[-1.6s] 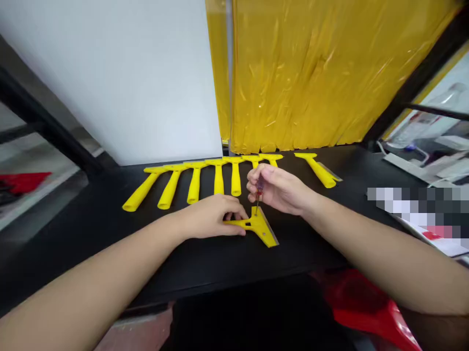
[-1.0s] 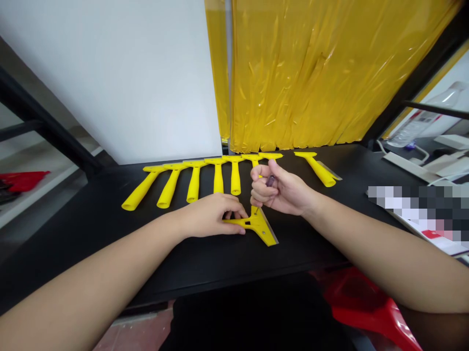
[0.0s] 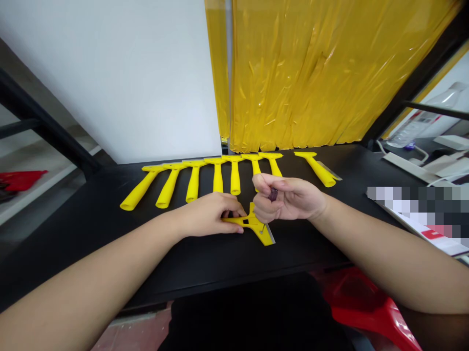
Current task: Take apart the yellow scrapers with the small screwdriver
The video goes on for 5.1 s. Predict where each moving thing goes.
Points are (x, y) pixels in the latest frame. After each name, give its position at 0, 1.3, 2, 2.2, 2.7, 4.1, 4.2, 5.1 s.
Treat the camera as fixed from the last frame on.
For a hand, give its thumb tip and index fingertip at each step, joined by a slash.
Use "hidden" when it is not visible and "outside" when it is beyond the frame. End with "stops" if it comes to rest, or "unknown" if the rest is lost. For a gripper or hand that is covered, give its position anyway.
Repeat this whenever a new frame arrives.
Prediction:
small screwdriver: (270, 207) (276, 216) (274, 213) (274, 213) (267, 208) stops
right hand: (271, 183)/(272, 196) (288, 220)/(281, 216) (280, 213)/(279, 212) (282, 210)/(285, 212) (271, 192)/(270, 199) (268, 186)/(264, 212) (268, 182)/(255, 199) (271, 186)/(248, 201)

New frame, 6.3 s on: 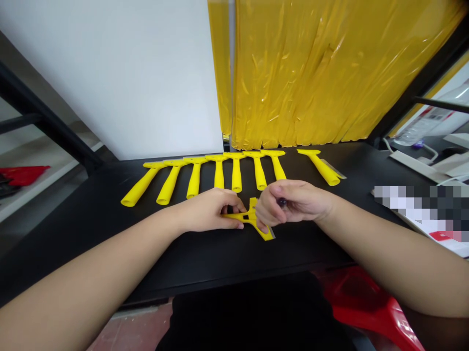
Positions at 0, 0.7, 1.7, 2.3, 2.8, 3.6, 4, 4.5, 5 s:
small screwdriver: (277, 207) (267, 206) (269, 205) (267, 181) (264, 187) (281, 177) (275, 178) (272, 196) (271, 201)
yellow scraper body: (234, 216) (234, 216) (234, 216) (234, 218) (234, 218) (233, 217) (231, 204) (229, 216) (228, 222)
yellow clamp plate with blade: (271, 233) (271, 231) (270, 230) (267, 224) (268, 223) (269, 224) (264, 227) stops
left hand: (245, 229)/(238, 221) (244, 228)/(242, 220) (245, 228)/(244, 219) (243, 230)/(247, 219) (244, 229)/(248, 220) (243, 227)/(244, 219) (243, 207)/(241, 205) (245, 206)/(250, 205) (248, 209)/(253, 210)
right hand: (271, 185)/(281, 222) (272, 194)/(271, 201) (274, 185)/(274, 207) (271, 154)/(272, 168) (265, 165)/(260, 183) (294, 133)/(285, 161) (262, 184)/(263, 184) (257, 217)/(256, 208) (256, 220)/(259, 211)

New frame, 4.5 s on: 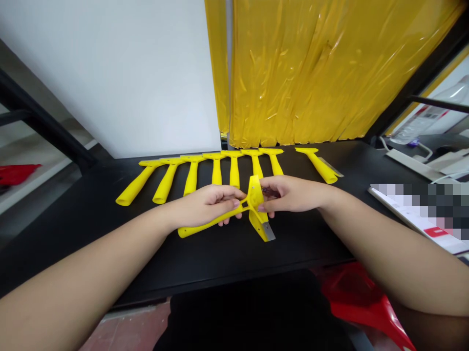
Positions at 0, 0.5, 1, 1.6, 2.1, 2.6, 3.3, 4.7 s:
yellow scraper body: (226, 214) (226, 221) (216, 195) (216, 198) (215, 200) (214, 201) (216, 204) (225, 198)
yellow clamp plate with blade: (262, 227) (262, 227) (262, 227) (256, 219) (249, 218) (247, 215) hidden (305, 171)
left hand: (243, 204)/(248, 203) (246, 207)/(251, 208) (227, 177)/(231, 182) (229, 179)/(233, 183) (231, 180)/(234, 184) (231, 182)/(233, 187) (235, 189)/(235, 194) (233, 180)/(228, 175)
right hand: (255, 215)/(254, 206) (254, 218)/(257, 210) (263, 216)/(257, 211) (244, 221)/(239, 204) (244, 228)/(238, 207) (252, 226)/(242, 215) (293, 175)/(294, 177) (297, 161)/(295, 161)

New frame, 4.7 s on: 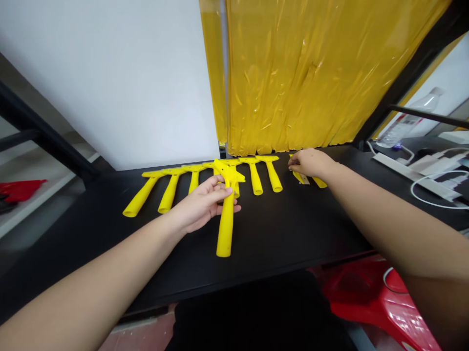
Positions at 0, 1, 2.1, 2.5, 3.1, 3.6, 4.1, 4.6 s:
yellow scraper body: (228, 207) (233, 207) (292, 170) (289, 169) (292, 168) (293, 169) stops
yellow scraper with blade: (273, 174) (273, 174) (273, 174) (273, 174) (273, 174) (272, 175) (269, 174) (245, 191)
left hand: (235, 189)/(229, 185) (237, 198)/(237, 189) (250, 229)/(255, 209) (250, 234)/(252, 223) (250, 236)/(253, 225) (249, 238)/(252, 229) (249, 238)/(253, 230) (241, 189)/(239, 190)
right hand: (292, 167)/(290, 167) (302, 179)/(299, 177) (295, 179)/(298, 175) (291, 175)/(293, 172) (295, 176)/(299, 173) (266, 175)/(272, 169) (266, 175)/(269, 169) (247, 205)/(251, 195)

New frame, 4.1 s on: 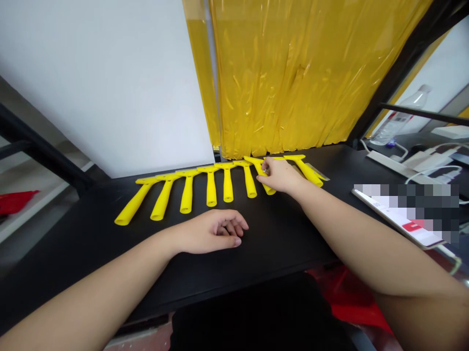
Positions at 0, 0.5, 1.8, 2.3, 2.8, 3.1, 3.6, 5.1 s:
yellow scraper body: (287, 171) (288, 172) (288, 172) (281, 170) (278, 167) (293, 161) (283, 177) (287, 174)
yellow scraper with blade: (263, 176) (237, 195) (239, 230) stops
left hand: (242, 243)/(247, 234) (233, 193)/(231, 193) (238, 238)/(245, 229) stops
right hand: (260, 177)/(264, 171) (239, 209)/(243, 199) (291, 159)/(297, 162) (280, 175)/(283, 168) (274, 164)/(276, 159) (280, 161)/(290, 157) (276, 174)/(282, 170) (280, 175)/(287, 171)

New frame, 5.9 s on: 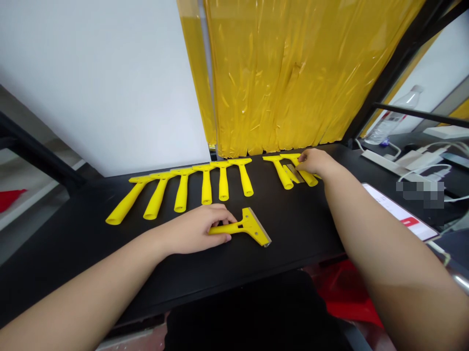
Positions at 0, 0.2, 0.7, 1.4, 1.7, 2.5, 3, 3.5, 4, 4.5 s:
small screwdriver: hidden hidden (281, 159) (255, 190) (254, 190) (250, 192) (251, 194) (249, 192) (249, 195) (248, 198)
left hand: (233, 237)/(238, 227) (232, 237)/(238, 227) (231, 237)/(240, 225) (229, 239)/(247, 232) stops
right hand: (298, 170)/(299, 163) (297, 169)/(299, 163) (272, 145)/(273, 152) (246, 182)/(253, 184) (245, 185)/(253, 187) (241, 189)/(256, 183) (244, 189)/(256, 187) (249, 181)/(245, 174) (250, 179)/(251, 184) (246, 169)/(254, 186)

